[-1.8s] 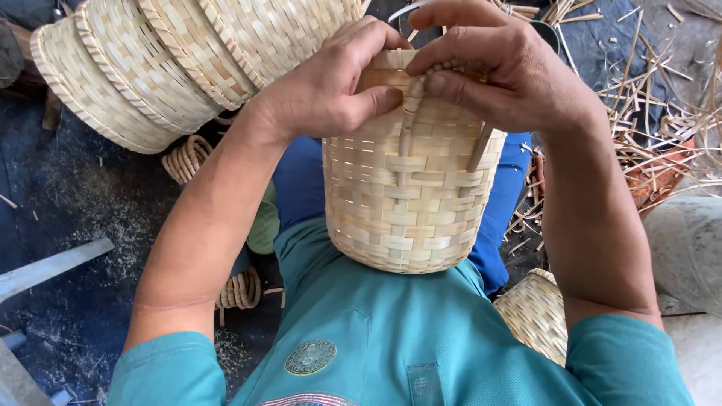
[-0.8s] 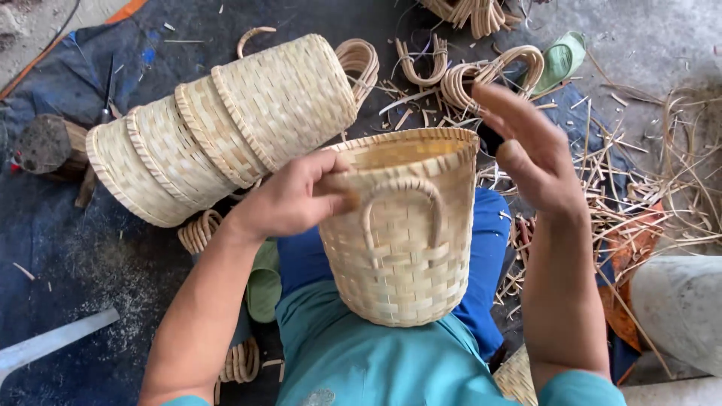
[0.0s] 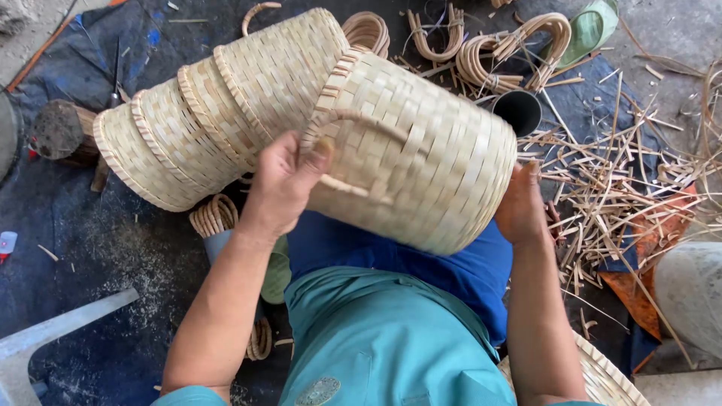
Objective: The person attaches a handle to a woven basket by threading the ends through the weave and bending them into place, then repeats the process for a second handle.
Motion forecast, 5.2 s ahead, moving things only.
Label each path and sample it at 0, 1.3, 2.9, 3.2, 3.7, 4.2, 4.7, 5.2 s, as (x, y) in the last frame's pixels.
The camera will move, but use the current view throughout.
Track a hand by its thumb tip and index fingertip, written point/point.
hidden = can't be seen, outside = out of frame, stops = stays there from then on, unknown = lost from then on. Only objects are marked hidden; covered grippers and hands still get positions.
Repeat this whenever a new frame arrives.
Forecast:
woven bamboo basket: (408, 152) (399, 159) (215, 215) (207, 251) (248, 241) (259, 230) (291, 190) (403, 209)
U-shaped wrapped rattan handle: (333, 144) (332, 165) hidden hidden hidden hidden hidden hidden
U-shaped wrapped rattan handle: hidden hidden hidden hidden (440, 112) (493, 138) (509, 135) (463, 114)
left hand: (326, 149)/(326, 153) (361, 202)/(334, 159) (96, 170)/(107, 155) (78, 253)/(79, 218) (127, 245)/(140, 238) (145, 203)/(153, 179) (186, 165)/(191, 147) (407, 150)/(427, 114)
right hand: (532, 162)/(486, 142) (490, 165)/(453, 153) (425, 200)/(421, 156) (432, 159)/(435, 158) (450, 134)/(456, 129) (496, 134)/(505, 127) (517, 138)/(514, 134) (480, 108)/(464, 90)

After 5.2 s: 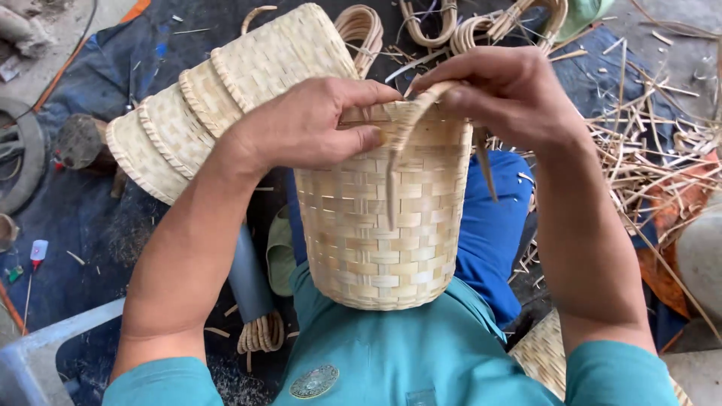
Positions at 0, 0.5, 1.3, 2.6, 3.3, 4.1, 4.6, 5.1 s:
U-shaped wrapped rattan handle: (434, 104) (404, 114) (400, 118) (411, 104) (410, 93) (436, 97) (418, 120) (403, 98)
left hand: (380, 144)/(400, 108) (368, 162)/(367, 111) (365, 170)/(359, 114) (371, 229)/(350, 189) (387, 228)/(358, 190) (393, 230)/(362, 203) (392, 229)/(362, 205) (370, 123)/(365, 101)
right hand: (449, 96)/(434, 80) (408, 105)/(399, 97) (394, 117)/(383, 103) (420, 97)/(406, 92) (426, 83)/(410, 84) (435, 99)/(428, 87) (411, 120)/(402, 106) (400, 99)/(392, 83)

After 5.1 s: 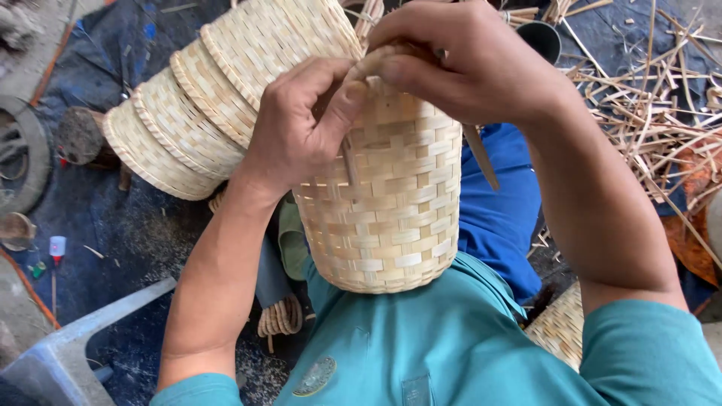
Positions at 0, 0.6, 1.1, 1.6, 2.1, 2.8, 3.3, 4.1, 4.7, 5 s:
woven bamboo basket: (378, 186) (372, 183) (377, 186) (381, 186) (377, 187) (385, 184) (389, 189) (392, 189) (408, 188) (410, 183)
U-shaped wrapped rattan handle: (397, 65) (364, 76) (369, 80) (386, 72) (380, 66) (361, 75) (361, 74) (359, 82) (392, 89) (401, 85)
left hand: (360, 99)/(355, 72) (332, 66)/(329, 83) (340, 65)/(339, 80) (343, 61)/(348, 80) (337, 54)/(352, 80) (314, 66)/(356, 79) (312, 69)/(355, 75) (301, 78)/(341, 74) (358, 73)/(386, 86) (372, 73)/(391, 74)
right hand: (394, 67)/(384, 49) (407, 156)/(410, 127) (404, 159)/(411, 124) (426, 126)/(432, 109) (401, 100)/(424, 92) (387, 90)/(395, 59) (383, 93)/(400, 75) (376, 92)/(394, 72) (400, 100)/(424, 86) (408, 108)/(432, 107)

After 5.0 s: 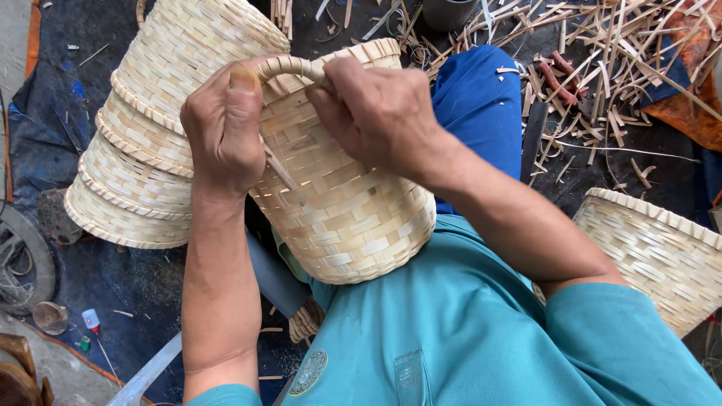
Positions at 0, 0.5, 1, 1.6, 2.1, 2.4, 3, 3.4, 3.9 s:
woven bamboo basket: (342, 171) (338, 177) (289, 154) (316, 174) (315, 156) (384, 152) (357, 161) (352, 154) (352, 156)
U-shaped wrapped rattan handle: (289, 74) (284, 87) (182, 142) (243, 126) (207, 145) (335, 256) (309, 260) (313, 257) (314, 268)
left hand: (241, 79)/(281, 64) (234, 86)/(280, 74) (126, 170)/(177, 177) (189, 154)/(206, 131) (166, 163)/(193, 165) (252, 261)/(321, 224) (266, 192)/(314, 136) (272, 196)/(316, 149) (276, 213)/(318, 164)
right hand: (310, 94)/(333, 85) (305, 94)/(347, 92) (446, 91)/(416, 101) (342, 124)/(331, 15) (416, 73)/(404, 38) (477, 85)/(453, 50) (436, 90)/(432, 55) (421, 250)/(393, 200) (423, 244)/(390, 201)

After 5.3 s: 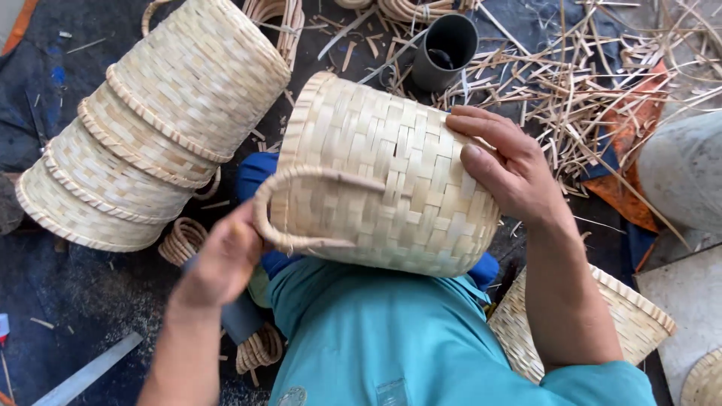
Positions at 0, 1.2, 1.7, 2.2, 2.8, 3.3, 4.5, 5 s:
woven bamboo basket: (386, 178) (344, 199) (364, 181) (370, 193) (364, 194) (364, 191) (374, 204) (377, 204)
U-shaped wrapped rattan handle: (282, 206) (320, 103) (335, 59) (337, 86) (318, 93) (314, 103) (393, 122) (384, 129)
left hand: (233, 211)/(289, 188) (293, 115)/(294, 115) (293, 187)/(280, 141) (394, 252)/(371, 224) (394, 248)/(368, 223) (398, 243)/(368, 223) (374, 194)/(334, 101) (371, 209)/(337, 97)
right hand: (462, 159)/(449, 128) (339, 106)/(341, 95) (366, 64)/(378, 67) (360, 94)/(389, 104) (336, 103)/(369, 107) (325, 105)/(360, 110) (387, 103)/(381, 108) (366, 128)/(360, 123)

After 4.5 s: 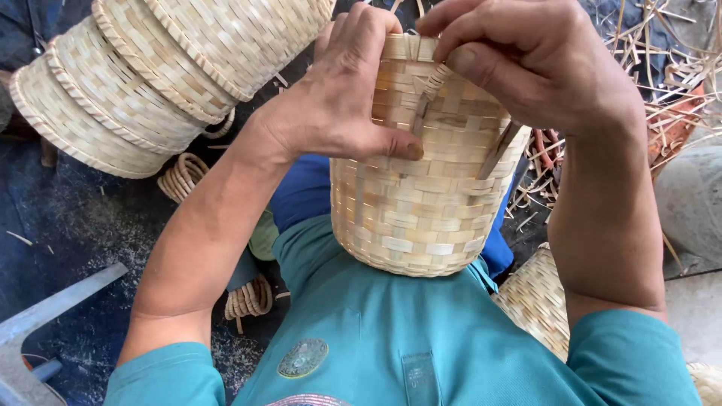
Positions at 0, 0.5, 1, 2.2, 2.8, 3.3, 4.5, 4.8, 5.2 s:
woven bamboo basket: (420, 160) (423, 161) (413, 153) (421, 155) (422, 154) (423, 153) (424, 161) (412, 160) (403, 159)
U-shaped wrapped rattan handle: (468, 70) (456, 76) (447, 69) (449, 69) (454, 61) (453, 63) (464, 70) (455, 61) (441, 61)
left hand: (417, 152)/(399, 39) (410, 167)/(402, 36) (411, 222)/(385, 191) (418, 220)/(392, 187) (417, 224)/(394, 186) (420, 216)/(393, 184) (397, 181)/(363, 122) (407, 127)/(404, 36) (398, 126)/(384, 43)
right hand: (468, 47)/(459, 51) (438, 70)/(430, 65) (431, 72)/(425, 69) (426, 73)/(418, 71) (426, 90)/(418, 72) (423, 90)/(424, 68) (438, 76)/(432, 63) (447, 62)/(449, 49) (442, 59)/(439, 48)

